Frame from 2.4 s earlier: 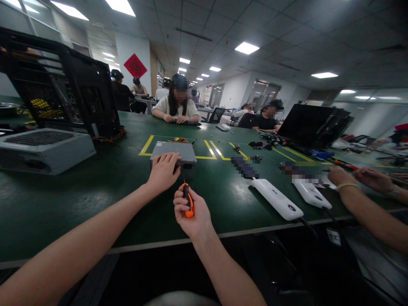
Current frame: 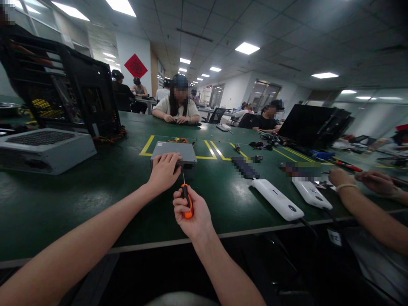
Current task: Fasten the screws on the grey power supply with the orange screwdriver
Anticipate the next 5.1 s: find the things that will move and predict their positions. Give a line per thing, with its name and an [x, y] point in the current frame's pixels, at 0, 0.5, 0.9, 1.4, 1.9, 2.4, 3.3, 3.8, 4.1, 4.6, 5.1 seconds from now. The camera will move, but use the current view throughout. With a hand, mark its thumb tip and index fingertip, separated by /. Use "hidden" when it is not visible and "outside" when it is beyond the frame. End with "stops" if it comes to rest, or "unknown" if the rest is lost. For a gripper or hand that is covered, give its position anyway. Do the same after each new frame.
orange and black screwdriver: [187, 199] [185, 199] [185, 200] [186, 201] [212, 203] [211, 203] [193, 209] [190, 210] [191, 210] [191, 210] [197, 205]
left hand: [179, 167]/[182, 160] [180, 166]/[182, 160] [179, 167]/[182, 160] [179, 166]/[182, 159] [186, 172]/[189, 167] [198, 188]/[195, 187] [185, 164]/[188, 166] [185, 165]/[189, 167] [186, 165]/[190, 168] [188, 166]/[191, 170] [195, 187]/[196, 187]
right hand: [186, 188]/[182, 189] [186, 187]/[179, 187] [186, 188]/[178, 187] [186, 190]/[181, 189] [211, 192]/[209, 192] [211, 191]/[209, 191] [192, 194]/[187, 199] [190, 193]/[183, 200] [190, 195]/[184, 200] [192, 196]/[185, 199] [196, 193]/[193, 194]

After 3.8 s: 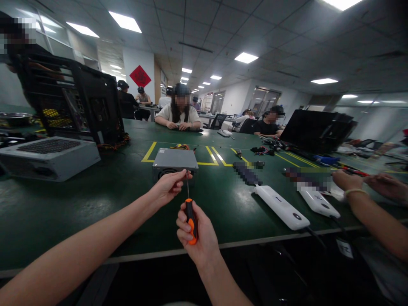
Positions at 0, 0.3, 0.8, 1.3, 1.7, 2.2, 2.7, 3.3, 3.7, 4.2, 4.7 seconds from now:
orange and black screwdriver: [191, 218] [191, 218] [192, 218] [198, 213] [198, 210] [198, 210] [196, 208] [196, 207] [195, 207] [199, 209] [195, 206]
left hand: [186, 172]/[189, 174] [186, 172]/[190, 174] [189, 173]/[192, 177] [196, 194]/[197, 195] [195, 195]/[197, 195] [194, 196]/[197, 195] [194, 197]/[197, 196] [198, 187]/[200, 195] [199, 186]/[198, 196] [183, 175]/[188, 166] [182, 179]/[187, 167]
right hand: [190, 201]/[183, 207] [191, 202]/[184, 207] [192, 204]/[186, 206] [197, 201]/[193, 201] [197, 199]/[194, 198] stops

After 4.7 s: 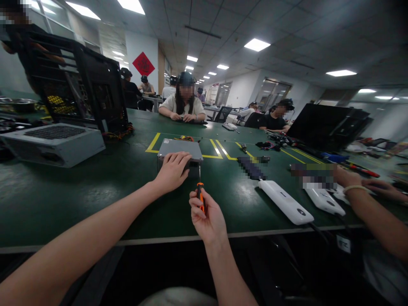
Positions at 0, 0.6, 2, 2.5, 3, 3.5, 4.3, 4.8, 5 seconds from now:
orange and black screwdriver: [201, 197] [201, 198] hidden [207, 190] [206, 191] [212, 189] [206, 191] stops

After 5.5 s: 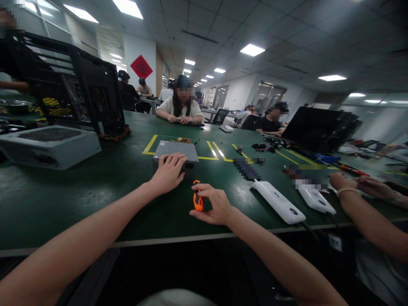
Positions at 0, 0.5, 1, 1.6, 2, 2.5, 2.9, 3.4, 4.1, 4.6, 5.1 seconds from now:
orange and black screwdriver: [198, 194] [198, 194] [198, 194] [200, 188] [208, 187] [207, 188] [210, 181] [206, 182] [207, 184] stops
right hand: [192, 215]/[197, 196] [192, 215]/[194, 195] [192, 215]/[194, 195] [198, 203]/[194, 190] [199, 197]/[199, 193] [201, 195]/[199, 194] [204, 187]/[203, 181] [204, 190]/[205, 182] [203, 190]/[205, 183] [205, 194]/[202, 186] [204, 193]/[201, 186]

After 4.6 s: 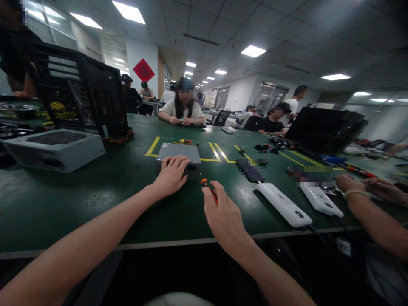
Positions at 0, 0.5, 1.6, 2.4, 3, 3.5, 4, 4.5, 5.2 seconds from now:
left hand: [186, 174]/[191, 162] [186, 175]/[192, 160] [186, 181]/[199, 171] stops

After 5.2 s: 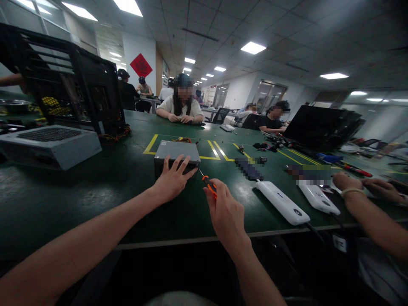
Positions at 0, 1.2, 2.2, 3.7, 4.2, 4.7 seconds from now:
right hand: [207, 192]/[208, 183] [207, 192]/[208, 184] [210, 189]/[210, 185] [213, 188]/[214, 181] [209, 190]/[205, 180] [214, 185]/[215, 180]

